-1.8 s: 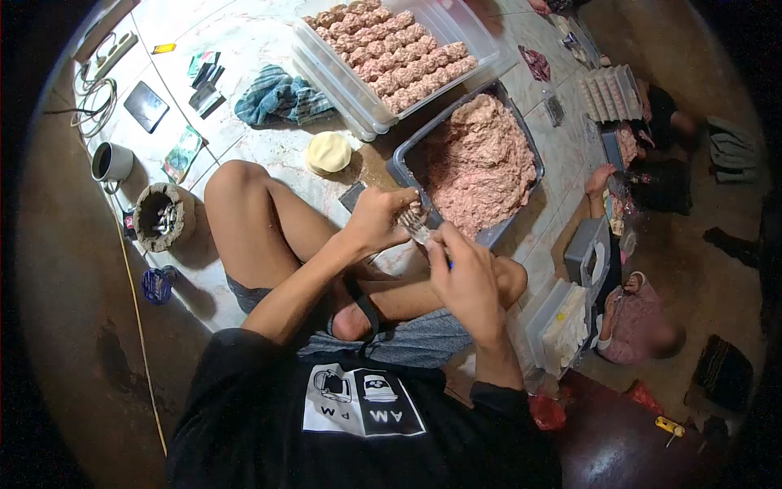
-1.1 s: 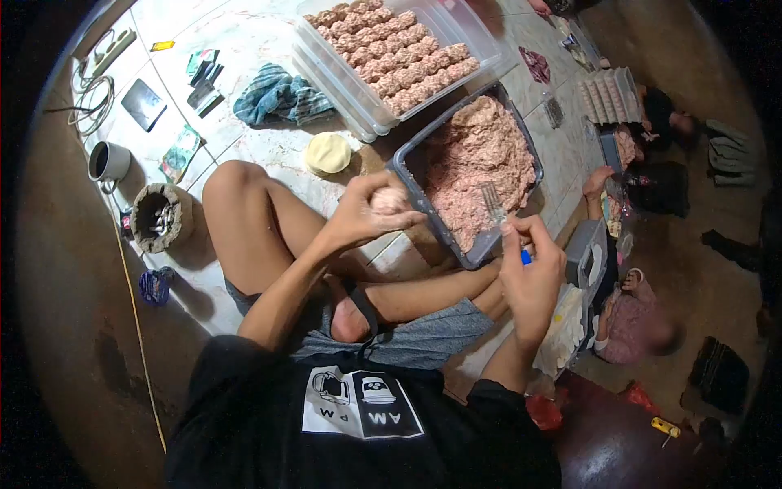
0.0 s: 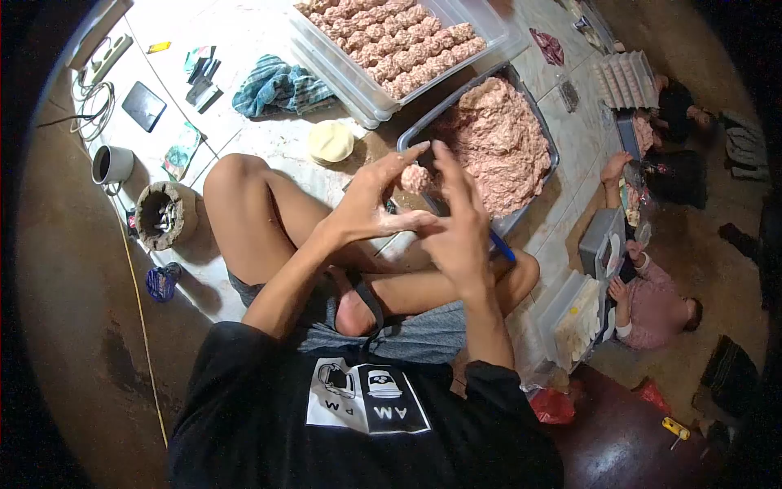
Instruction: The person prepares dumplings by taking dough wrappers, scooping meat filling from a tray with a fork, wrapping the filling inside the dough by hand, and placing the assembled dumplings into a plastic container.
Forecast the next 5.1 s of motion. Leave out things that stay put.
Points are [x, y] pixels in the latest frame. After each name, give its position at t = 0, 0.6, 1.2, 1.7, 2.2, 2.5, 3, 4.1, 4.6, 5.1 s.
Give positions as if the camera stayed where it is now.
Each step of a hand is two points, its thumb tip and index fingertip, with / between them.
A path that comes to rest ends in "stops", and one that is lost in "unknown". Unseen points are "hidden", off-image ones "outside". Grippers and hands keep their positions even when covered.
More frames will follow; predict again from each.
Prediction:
metal fork with blue handle: [491, 235] [491, 235] [490, 217] [476, 201] [464, 186] [467, 176] [475, 153] [479, 192] [448, 167] [488, 164]
meat dumpling: [415, 178] [365, 192] stops
dumpling wrapper with meat filling: hidden hidden hidden [339, 139] [307, 130] [345, 140] [353, 146] [350, 157] [349, 159] [352, 154]
left hand: [423, 196]/[419, 148] [342, 151]/[346, 136] [337, 155]/[340, 136] [343, 147]/[341, 137] [286, 109]/[318, 104] [337, 119]/[353, 118] [345, 125]/[361, 123] [315, 131]/[354, 131] [322, 129]/[355, 130] [322, 126]/[360, 125]
right hand: [419, 206]/[443, 144] [371, 208]/[375, 181] [491, 217]/[488, 214] [458, 205]/[456, 201] [466, 187]/[470, 183] [471, 169]/[471, 169] [480, 157]/[482, 152] [482, 198]/[482, 190] [439, 165]/[438, 159] [487, 174]/[483, 161]

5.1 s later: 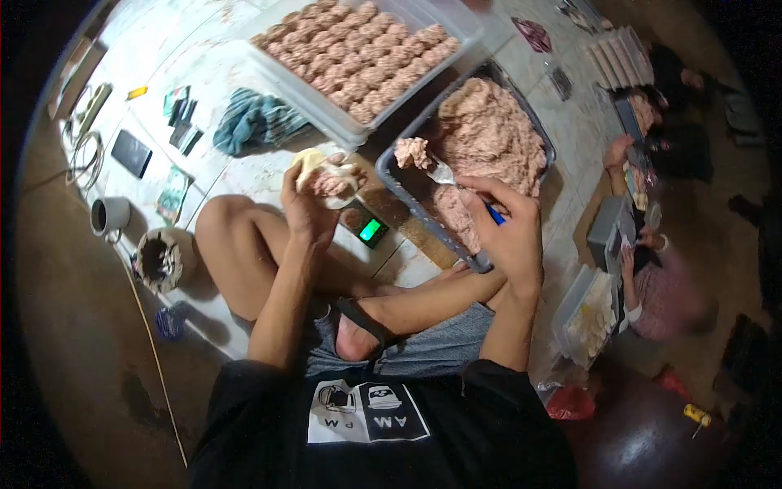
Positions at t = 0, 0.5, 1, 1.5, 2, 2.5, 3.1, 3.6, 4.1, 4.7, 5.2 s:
metal fork with blue handle: [462, 187] [392, 216] [381, 231] [398, 210] [502, 219] [393, 241] [399, 232] [396, 242] [417, 233] [461, 220] [436, 241]
dumpling wrapper with meat filling: [330, 185] [326, 192] [336, 194] [351, 196] [356, 198] [367, 210] [367, 214] [358, 215] [366, 211] [381, 209] [369, 211]
left hand: [296, 162]/[334, 154] [284, 169]/[337, 159] [292, 170]/[347, 167] [348, 179]/[377, 176] [366, 184]/[381, 174] [326, 168]/[389, 189] [320, 170]/[390, 191] [320, 168]/[381, 193] [327, 168]/[390, 180] [398, 226]/[390, 195] [396, 228]/[385, 208]
right hand: [466, 194]/[461, 180] [396, 222]/[393, 213] [391, 237]/[388, 227] [392, 229]/[389, 230] [503, 230]/[501, 217] [400, 245]/[396, 233] [409, 241]/[406, 233] [404, 248]/[399, 238] [420, 241]/[424, 226] [449, 216]/[453, 203] [450, 246]/[440, 231]

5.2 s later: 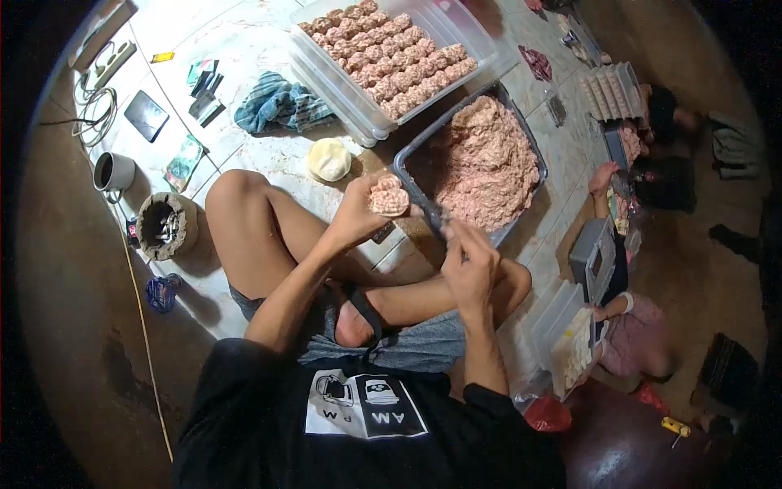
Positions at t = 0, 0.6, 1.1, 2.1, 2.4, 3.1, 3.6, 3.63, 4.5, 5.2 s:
metal fork with blue handle: [447, 230] [439, 232] [422, 250] [467, 235] [436, 242] [487, 227] [444, 242] [439, 248] [434, 246] [475, 227]
dumpling wrapper with meat filling: [389, 197] [387, 194] [401, 207] [382, 195] [401, 216] [396, 208] [403, 224] [405, 224] [406, 223] [338, 168]
left hand: [412, 214]/[404, 196] [416, 217]/[404, 195] [428, 229]/[411, 206] [420, 216]/[404, 199] [402, 226]/[405, 207] [426, 233]/[419, 209] [409, 236]/[399, 223] [411, 236]/[399, 223] [426, 240]/[415, 219] [375, 161]/[360, 174]
right hand: [459, 234]/[451, 221] [439, 244]/[436, 235] [420, 253]/[419, 245] [464, 238]/[462, 231] [438, 243]/[442, 249] [489, 223]/[490, 218] [444, 248]/[447, 246] [443, 248]/[446, 246] [441, 245]/[444, 244] [411, 222]/[413, 204]

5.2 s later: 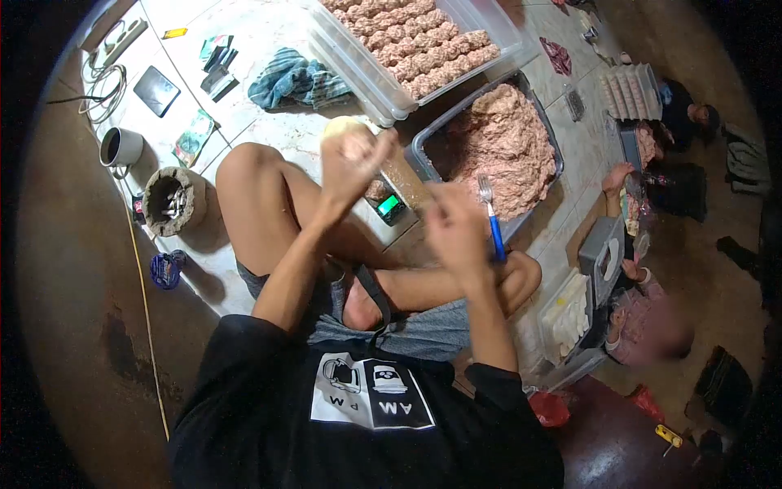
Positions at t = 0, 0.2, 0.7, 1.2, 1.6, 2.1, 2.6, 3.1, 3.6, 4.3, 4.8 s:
metal fork with blue handle: [491, 215] [491, 215] [491, 215] [491, 215] [491, 215] [491, 215] [491, 215] [491, 215] [508, 195] [504, 193] [502, 191]
meat dumpling: [376, 189] [372, 189] [494, 32] outside stops
dumpling wrapper with meat filling: [354, 147] [334, 132] [349, 158] [347, 146] [367, 115] outside outside outside stops
left hand: [394, 140]/[378, 153] [375, 127]/[358, 120] [384, 146]/[362, 152] [374, 135]/[349, 141] [379, 137]/[350, 90] [331, 116]/[344, 115] [347, 116]/[341, 114] [355, 147]/[354, 137] [357, 136]/[358, 121] [377, 146]/[373, 131] [380, 158]/[378, 154]
right hand: [428, 206]/[430, 188] [367, 208]/[375, 177] [489, 39]/[490, 18] outside [370, 109]/[348, 46] outside outside [512, 146]/[520, 145] [514, 201]/[512, 200] [485, 194]/[487, 195] [508, 192]/[500, 181]

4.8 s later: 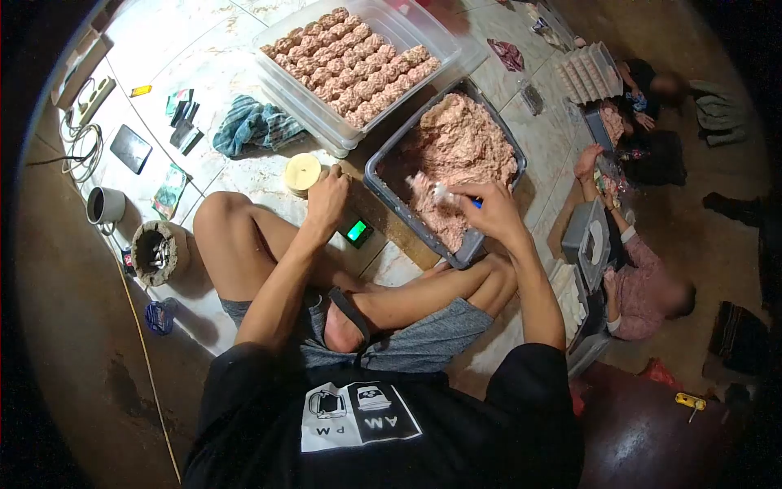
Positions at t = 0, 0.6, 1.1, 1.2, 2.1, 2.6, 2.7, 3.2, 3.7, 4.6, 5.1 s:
metal fork with blue handle: [457, 199] [413, 180] [414, 199] [407, 200] [389, 184] [375, 206] [368, 217] [386, 214] [407, 232] [388, 219] [394, 220]
dumpling wrapper with meat filling: [332, 175] [317, 181] [326, 188] [333, 190] [350, 197] [336, 193] [341, 193] [351, 186] [397, 189] [348, 195] [352, 203]
left hand: [341, 187]/[339, 185] [305, 158]/[336, 162] [315, 163]/[345, 160] [324, 167]/[349, 163] [349, 182]/[358, 172] [319, 170]/[337, 168] [313, 168]/[345, 167] [325, 163]/[357, 165] [294, 173]/[278, 148] [365, 192]/[369, 187] [329, 164]/[370, 184]
right hand: [463, 198]/[454, 189] [413, 181]/[411, 173] [399, 203]/[402, 198] [383, 205]/[391, 204] [370, 190]/[373, 197] [381, 205]/[382, 204] [370, 215]/[372, 218] [389, 214]/[378, 231] [409, 221]/[403, 241] [392, 218]/[403, 230] [397, 220]/[403, 230]

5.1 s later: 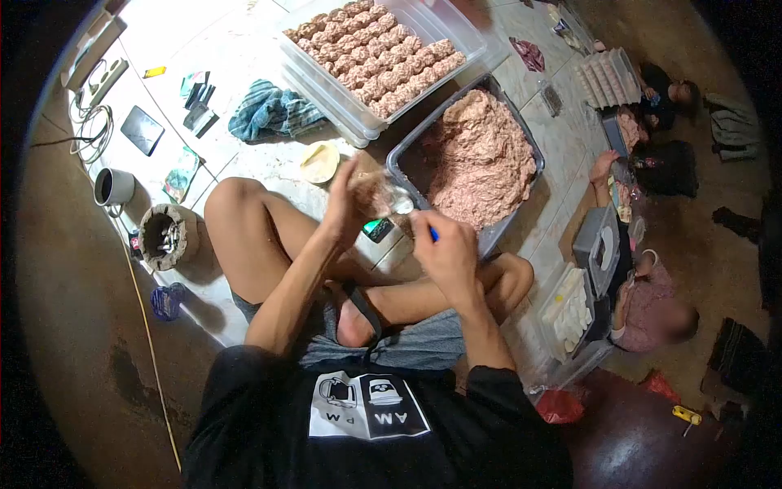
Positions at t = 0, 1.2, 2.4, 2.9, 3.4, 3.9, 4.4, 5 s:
metal fork with blue handle: [414, 214] [401, 214] [433, 191] [401, 243] [430, 226] [434, 223] [454, 232] [420, 242]
dumpling wrapper with meat filling: [373, 194] [346, 184] [384, 208] [380, 200] [380, 204] [389, 193] [382, 201] [385, 199]
left hand: [351, 154]/[392, 176] [305, 153]/[357, 160] [393, 199]/[401, 198] [402, 204]/[385, 182] [408, 215]/[395, 198] [416, 221]/[399, 182] [413, 222]/[396, 199] [420, 223]/[402, 204]
right hand: [418, 214]/[423, 225] [404, 214]/[409, 222] [408, 202]/[415, 210] [402, 231]/[400, 220] [440, 224]/[437, 213] [437, 239]/[435, 223] [445, 236]/[442, 233] [429, 240]/[429, 241]

